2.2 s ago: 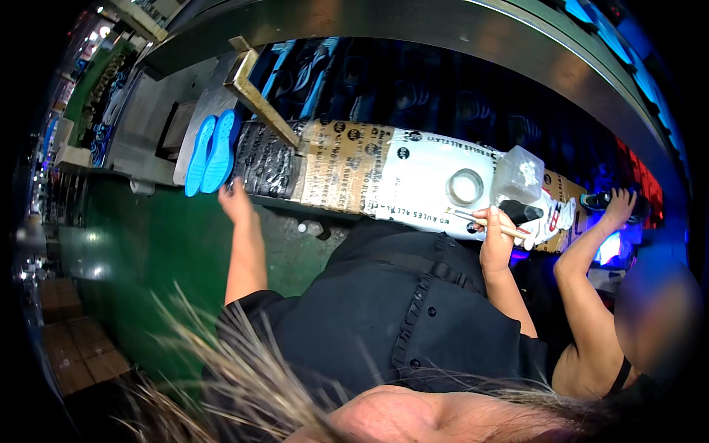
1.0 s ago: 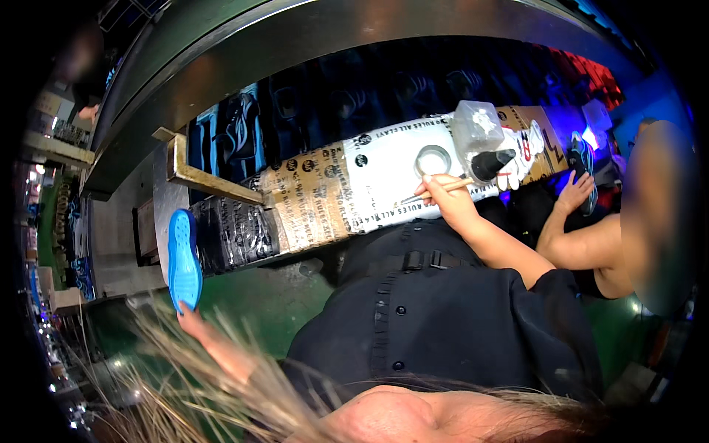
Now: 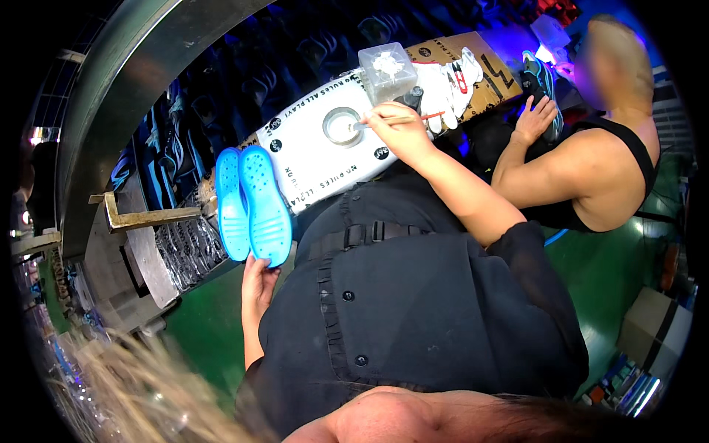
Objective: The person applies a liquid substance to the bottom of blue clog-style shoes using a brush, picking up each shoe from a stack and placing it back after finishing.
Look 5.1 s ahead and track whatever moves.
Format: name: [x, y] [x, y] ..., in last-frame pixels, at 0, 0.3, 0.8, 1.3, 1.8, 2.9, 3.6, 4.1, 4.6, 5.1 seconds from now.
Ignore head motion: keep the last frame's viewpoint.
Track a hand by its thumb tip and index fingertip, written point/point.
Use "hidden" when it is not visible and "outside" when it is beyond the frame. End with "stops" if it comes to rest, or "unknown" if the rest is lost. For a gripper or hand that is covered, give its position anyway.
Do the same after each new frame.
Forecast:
wooden-handled brush: [397, 120] [372, 124] [372, 118] [375, 119] [334, 162] [330, 172] [352, 158] [382, 129] [391, 131] [372, 133]
stacked pair of blue soles: [266, 205] [267, 194] [224, 183] [195, 165] [187, 149] [205, 155] [204, 164] [207, 108] outside hidden
left hand: [267, 260]/[263, 247] [261, 230]/[267, 227] [261, 212]/[254, 199] [253, 188]/[240, 181] [268, 177]/[255, 170] [278, 185]/[266, 173] [276, 181]/[260, 169] [214, 197]/[215, 149] [180, 69]/[193, 45] [240, 233]/[225, 228]
right hand: [371, 114]/[368, 120] [344, 130]/[346, 129] [357, 112]/[354, 116] [360, 113]/[356, 119] [317, 159]/[315, 161] [318, 171]/[321, 171] [333, 152]/[333, 163] [384, 111]/[372, 125] [389, 115]/[376, 131] [364, 120]/[355, 137]

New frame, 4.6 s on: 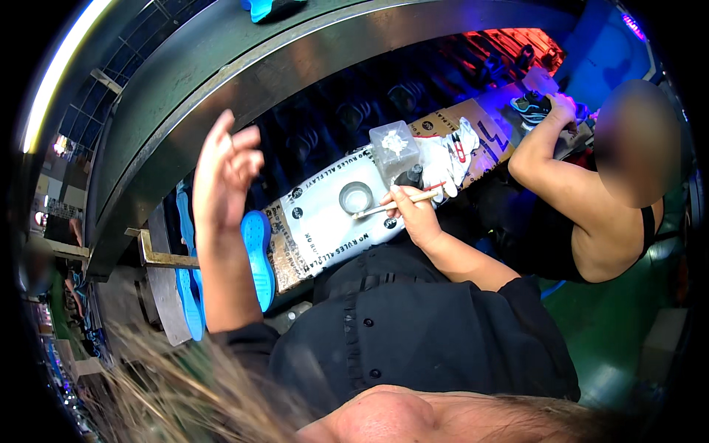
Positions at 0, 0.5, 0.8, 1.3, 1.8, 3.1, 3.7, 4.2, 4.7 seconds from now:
wooden-handled brush: [397, 203] [381, 205] [390, 207] [354, 232] [350, 238] [345, 242] [385, 212] [387, 212] [373, 214]
stacked pair of blue soles: [259, 260] [259, 258] [256, 237] [233, 209] [231, 209] [221, 242] [209, 164] hidden hidden
stacked pair of blue soles: hidden hidden hidden hidden hidden hidden hidden [143, 295] [187, 300]
stacked pair of blue soles: [188, 299] [188, 299] [188, 299] [188, 299] [188, 299] [188, 299] [188, 299] [188, 299] [191, 323]
left hand: [226, 142]/[234, 120] [260, 288]/[246, 283] [255, 262]/[259, 258] [292, 253]/[270, 239] [294, 255]/[274, 242] [298, 250]/[290, 236] [217, 240]/[210, 200] [268, 172]/[281, 150] [203, 331]/[205, 341]
right hand: [395, 189]/[385, 203] [374, 193]/[367, 208] [381, 195]/[374, 209] [337, 227]/[338, 233] [337, 239]/[339, 239] [335, 238]/[336, 241] [376, 202]/[373, 214] [386, 196]/[380, 210] [365, 202]/[362, 217]

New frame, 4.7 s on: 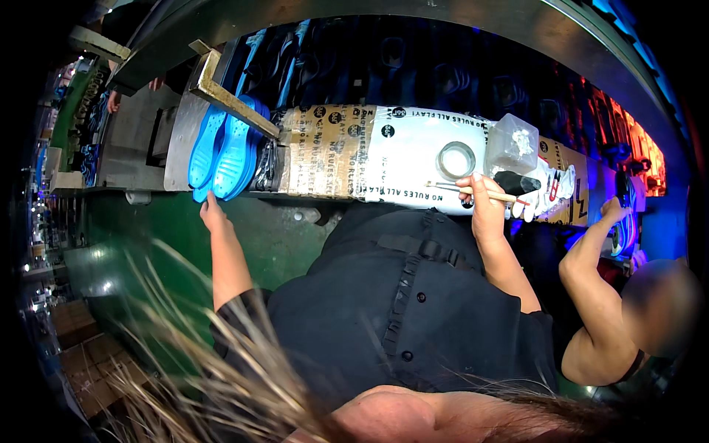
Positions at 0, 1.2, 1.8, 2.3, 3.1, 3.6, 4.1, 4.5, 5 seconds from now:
wooden-handled brush: [474, 190] [456, 187] [469, 191] [478, 193] [477, 193] [479, 197] [482, 202] [489, 204] [493, 203]
stacked pair of blue soles: [206, 150] [222, 160] [309, 185] [333, 146] [346, 146] [337, 140] [339, 135] [347, 126] [337, 95]
stacked pair of blue soles: [234, 155] [203, 149] [296, 160] [310, 163] stops
stacked pair of blue soles: [201, 177] [233, 178] [318, 197] [345, 166] [366, 121] stops
stacked pair of blue soles: [246, 164] [196, 156] [285, 179] [364, 208] stops
left hand: [207, 191]/[202, 200] [206, 201]/[215, 199] [252, 210]/[260, 206] [299, 195]/[296, 183] [326, 183]/[327, 175] [341, 192]/[338, 169] [347, 186]/[341, 165] [355, 181]/[348, 154] [380, 170]/[364, 147]
right hand: [476, 176]/[460, 185] [456, 172]/[443, 181] [469, 176]/[454, 185] [478, 179]/[462, 187] [476, 178]/[460, 185] [477, 182]/[459, 188] [484, 186]/[466, 192] [492, 190]/[476, 193] [486, 189]/[469, 199]

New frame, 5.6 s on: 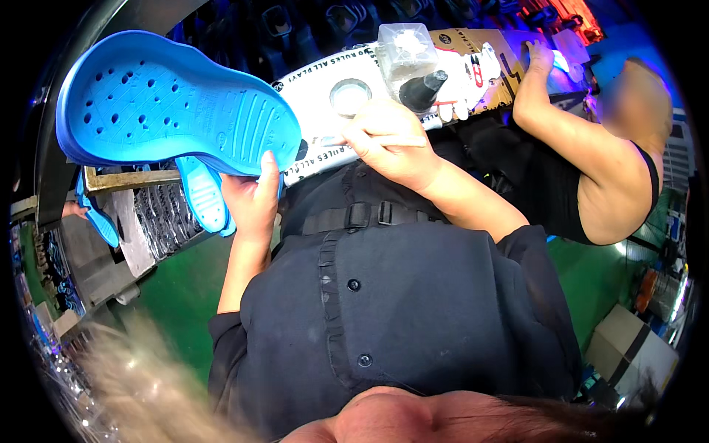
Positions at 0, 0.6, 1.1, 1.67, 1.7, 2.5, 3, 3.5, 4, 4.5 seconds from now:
wooden-handled brush: [368, 141] [351, 156] [358, 148] [373, 137] [371, 137] [403, 121] [410, 120] [386, 121] [389, 118] [348, 148]
stacked pair of blue soles: [179, 107] [179, 109] [159, 151] [166, 131] [167, 128] [189, 16] hidden hidden hidden hidden
stacked pair of blue soles: [202, 194] [202, 194] [202, 194] [202, 194] [202, 194] [202, 194] [202, 194] [202, 176] [173, 169] [186, 108]
left hand: [270, 156]/[249, 139] [272, 156]/[248, 140] [272, 150]/[256, 136] [272, 150]/[248, 134] [271, 150]/[246, 134] [163, 102]/[182, 54] [207, 27]/[214, 7] [206, 216]/[197, 211] [228, 191]/[214, 179] [266, 166]/[249, 149]
right hand: [349, 140]/[349, 142] [335, 155]/[337, 155] [340, 147]/[342, 147] [347, 133]/[344, 138] [347, 132]/[344, 137] [398, 102]/[386, 118] [411, 103]/[395, 118] [371, 107]/[363, 124] [379, 101]/[368, 115] [331, 145]/[331, 148]

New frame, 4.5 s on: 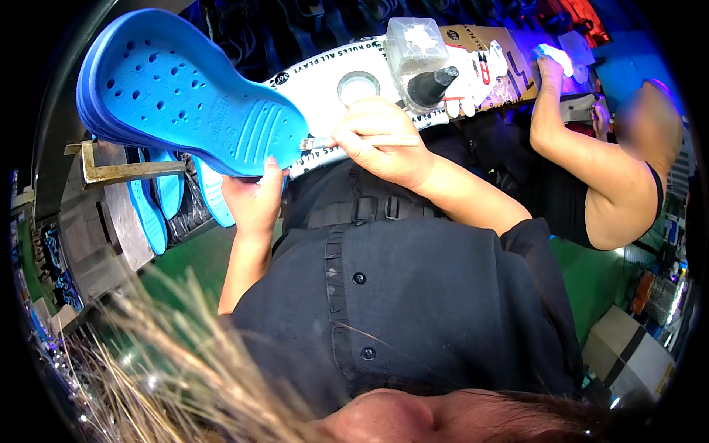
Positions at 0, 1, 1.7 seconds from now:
stacked pair of blue soles: [191, 97] [189, 98] [182, 137]
left hand: [272, 159]/[255, 141] [278, 163]/[269, 151] [282, 158]/[273, 136]

